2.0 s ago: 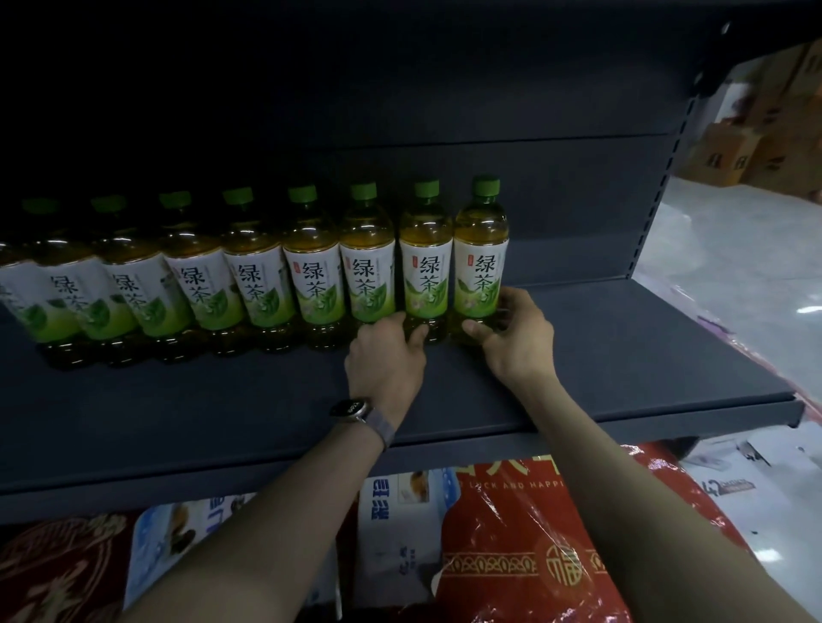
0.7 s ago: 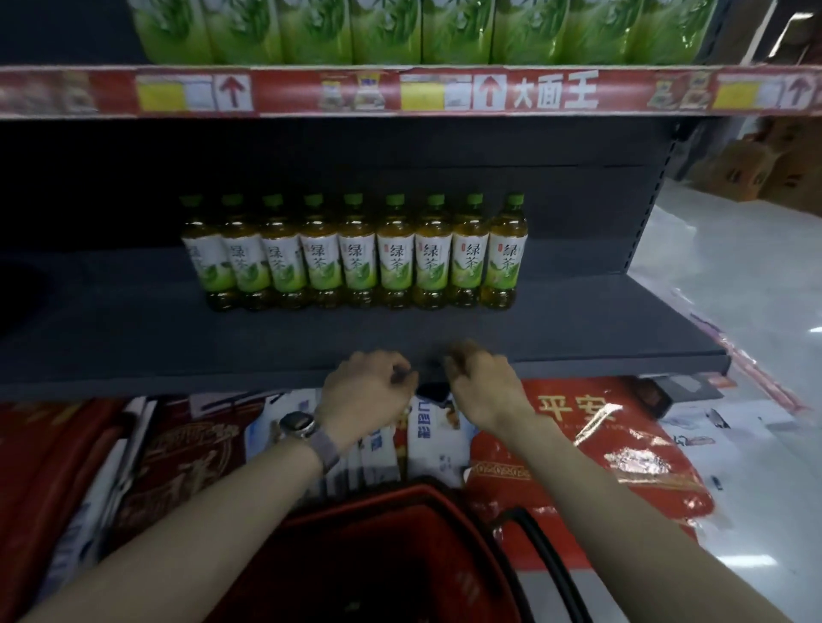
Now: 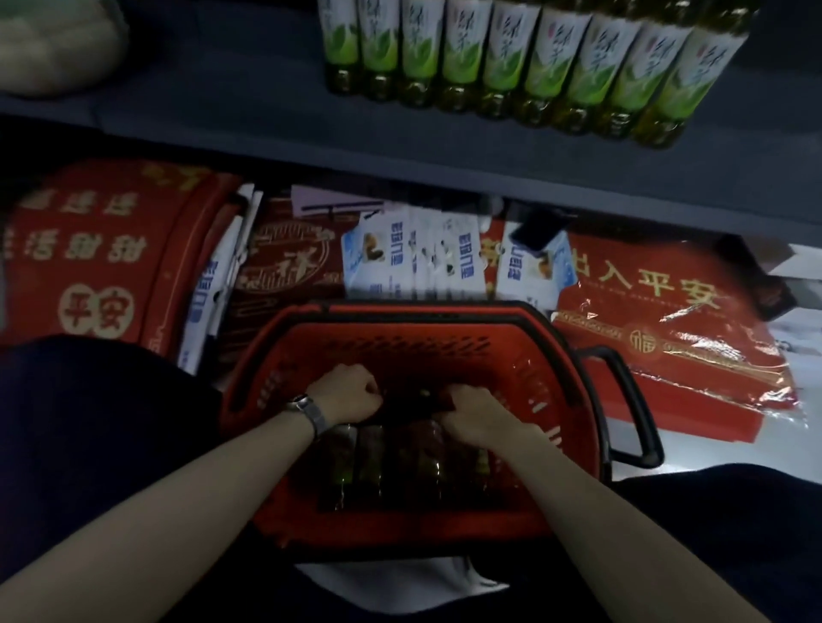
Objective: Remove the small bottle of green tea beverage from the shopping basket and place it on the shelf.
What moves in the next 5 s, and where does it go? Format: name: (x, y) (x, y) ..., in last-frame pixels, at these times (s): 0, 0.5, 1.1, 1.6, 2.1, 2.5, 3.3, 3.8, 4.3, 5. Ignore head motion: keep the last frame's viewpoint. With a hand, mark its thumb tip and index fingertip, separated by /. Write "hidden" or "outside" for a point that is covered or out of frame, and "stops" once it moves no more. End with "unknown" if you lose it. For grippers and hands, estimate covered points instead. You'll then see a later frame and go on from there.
small green tea bottle: (340, 456) (339, 445) (341, 446) (368, 423) (407, 342) (411, 259) (333, 32) (311, 27) (323, 45) (332, 33)
small green tea bottle: (430, 452) (425, 446) (428, 444) (436, 422) (467, 359) (474, 273) (405, 47) (364, 32) (375, 46) (375, 33)
left hand: (376, 403)/(373, 412) (342, 440)/(337, 443) (353, 448)/(349, 447) (376, 437)/(348, 391) (424, 351)/(401, 304) (437, 257)/(421, 219) (354, 45)/(343, 6) (329, 36)/outside (331, 120)/(307, 76) (333, 96)/(314, 73)
right hand: (436, 418)/(441, 407) (423, 445)/(431, 456) (405, 453)/(438, 447) (417, 433)/(432, 428) (446, 384)/(477, 349) (440, 292)/(475, 268) (378, 66)/(420, 56) (337, 48)/(384, 38) (367, 115)/(389, 78) (360, 95)/(391, 79)

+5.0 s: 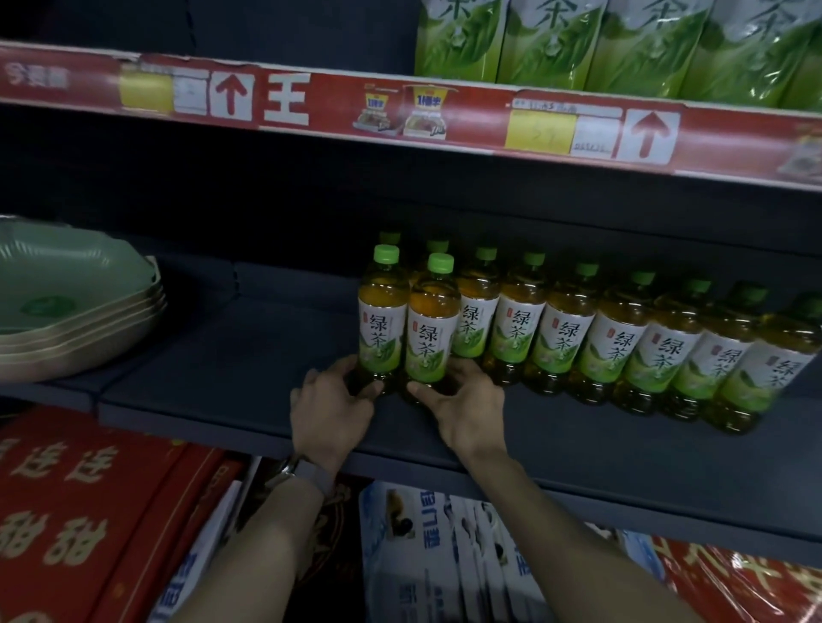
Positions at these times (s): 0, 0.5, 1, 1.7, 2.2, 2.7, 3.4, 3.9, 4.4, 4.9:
left hand: (377, 382)/(356, 353) (375, 374)/(353, 348) (374, 386)/(361, 358) (446, 549)/(445, 525) outside outside outside outside outside outside
right hand: (409, 384)/(439, 360) (407, 379)/(442, 356) (411, 393)/(436, 359) (483, 551)/(473, 508) outside outside outside outside outside outside

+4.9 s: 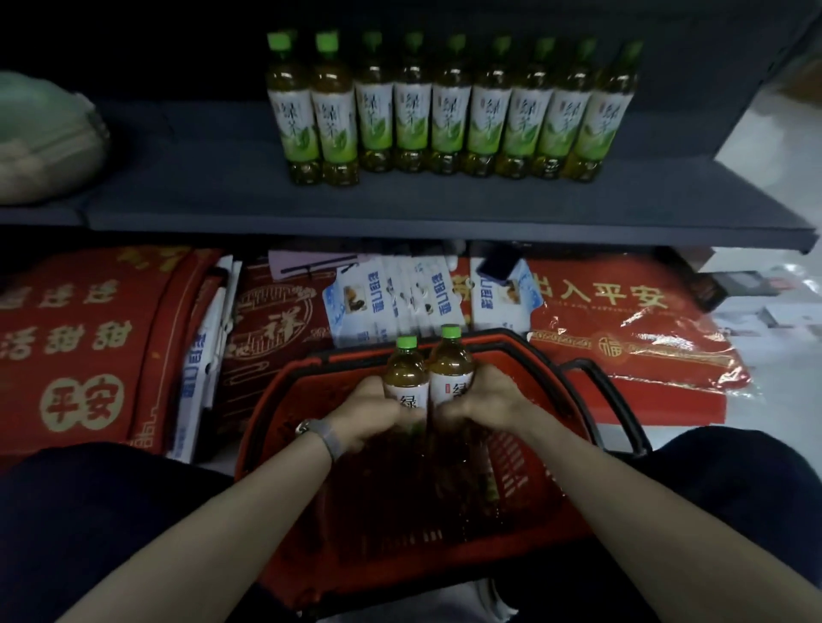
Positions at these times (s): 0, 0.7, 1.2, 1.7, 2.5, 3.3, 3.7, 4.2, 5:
small green tea bottle: (407, 401) (396, 228) (381, 127) (371, 125) (378, 122) (375, 114) stops
small green tea bottle: (451, 392) (452, 220) (433, 126) (417, 129) (420, 129) (416, 118) stops
left hand: (419, 421)/(420, 405) (415, 240)/(406, 215) (399, 149)/(388, 118) (387, 155)/(376, 118) (384, 185)/(371, 166) (376, 172)/(359, 156) (375, 172)/(360, 157) (379, 186)/(386, 174) (426, 428)/(411, 430)
right hand: (438, 423)/(450, 399) (425, 244)/(470, 218) (408, 154)/(451, 126) (396, 153)/(437, 129) (410, 179)/(436, 163) (412, 168)/(432, 159) (409, 167)/(430, 160) (436, 197)/(439, 193) (472, 431)/(482, 421)

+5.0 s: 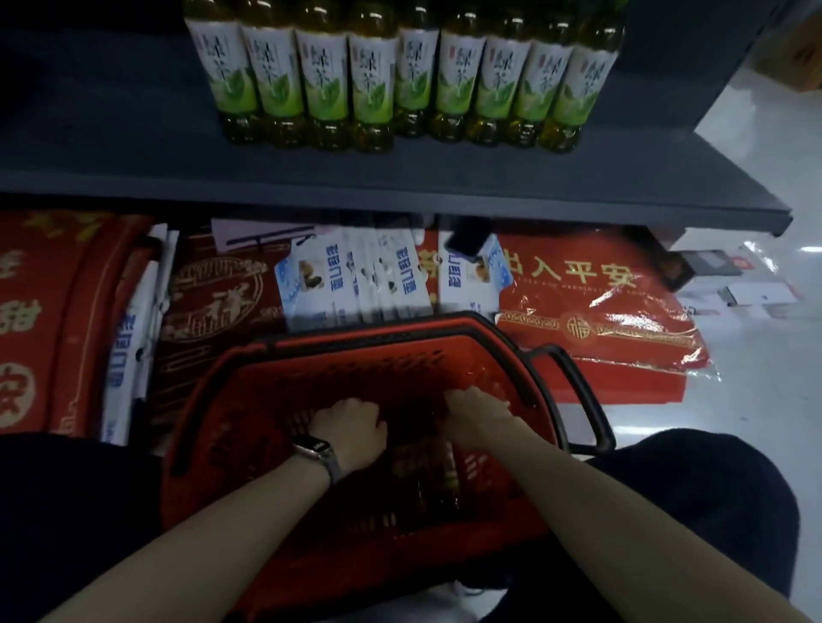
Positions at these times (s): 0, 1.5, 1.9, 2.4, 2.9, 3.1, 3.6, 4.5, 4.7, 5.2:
small green tea bottle: (411, 473) (389, 444) (382, 386) (399, 261) (438, 89) (435, 63) (437, 71) (429, 82) (427, 73) (421, 70)
small green tea bottle: (443, 469) (428, 453) (428, 393) (461, 264) (505, 98) (496, 76) (488, 86) (480, 89) (475, 81) (470, 75)
left hand: (385, 420)/(370, 420) (401, 459)/(392, 446) (401, 406)/(390, 394) (431, 271)/(412, 251) (462, 114)/(442, 70) (457, 92)/(437, 49) (456, 97)/(446, 51) (435, 146)/(403, 133) (431, 136)/(403, 123) (426, 135)/(393, 119)
right hand: (434, 422)/(446, 409) (422, 461)/(425, 444) (438, 428)/(426, 405) (451, 304)/(451, 237) (479, 152)/(502, 71) (469, 124)/(501, 48) (465, 128)/(494, 60) (468, 150)/(484, 139) (464, 140)/(480, 133) (459, 135)/(478, 123)

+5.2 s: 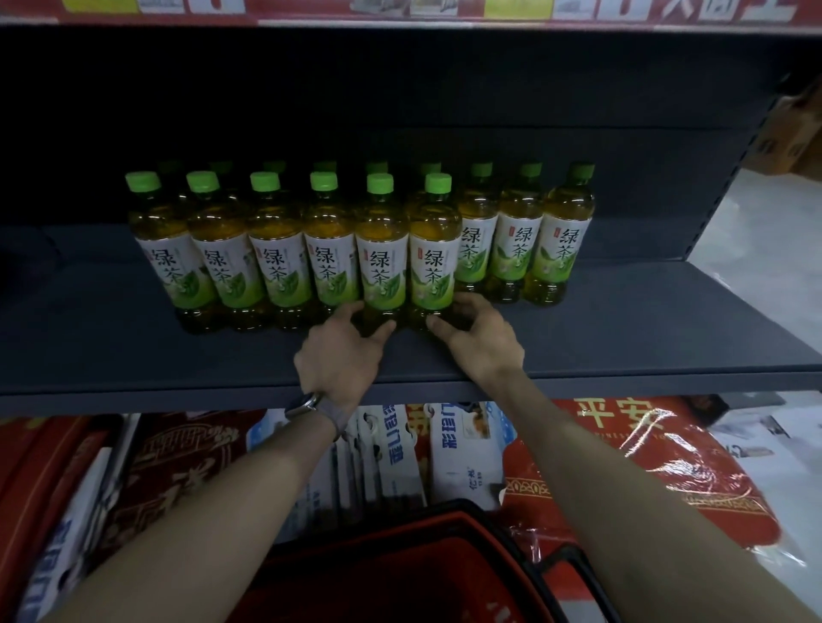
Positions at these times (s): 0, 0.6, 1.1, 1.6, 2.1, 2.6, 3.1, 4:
small green tea bottle: (516, 236) (516, 236) (516, 236) (519, 233) (520, 234) (522, 235) (514, 255) (483, 259)
small green tea bottle: (563, 238) (563, 238) (563, 238) (566, 237) (572, 236) (575, 238) (569, 255) (535, 259)
left hand: (394, 316)/(359, 297) (390, 318)/(363, 298) (430, 334)/(439, 320) (531, 292)/(513, 274) (530, 283)/(503, 263) (529, 282)/(506, 287) (521, 310)/(490, 309) (490, 307)/(467, 307)
right hand: (430, 314)/(451, 293) (428, 313)/(450, 296) (500, 312)/(500, 300) (545, 290)/(582, 268) (552, 276)/(567, 272) (550, 283)/(569, 280) (545, 303)/(560, 302) (517, 310)/(533, 298)

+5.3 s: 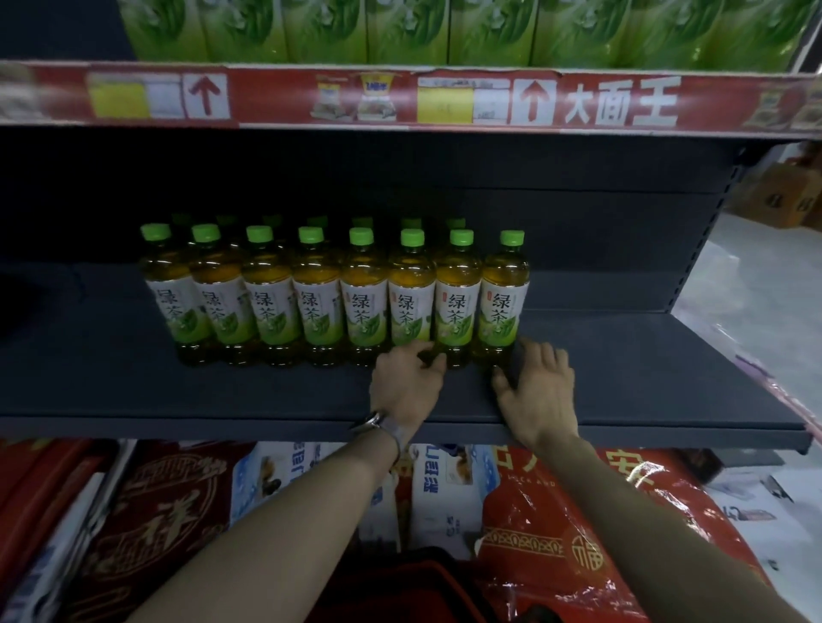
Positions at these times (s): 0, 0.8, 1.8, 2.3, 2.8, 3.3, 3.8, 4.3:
small green tea bottle: (176, 298) (176, 298) (176, 298) (176, 298) (176, 298) (184, 296) (194, 296) (196, 295)
left hand: (445, 353)/(440, 347) (367, 349)/(354, 347) (277, 353)/(256, 339) (280, 351)/(271, 355) (238, 352)/(240, 344) (186, 345)/(165, 326) (211, 340)/(176, 316) (208, 341)/(177, 314)
right hand: (500, 370)/(518, 348) (399, 347)/(426, 346) (329, 359)/(344, 352) (311, 347)/(331, 349) (305, 353)/(317, 353) (226, 352)/(243, 339) (235, 344)/(242, 352) (232, 344)/(245, 339)

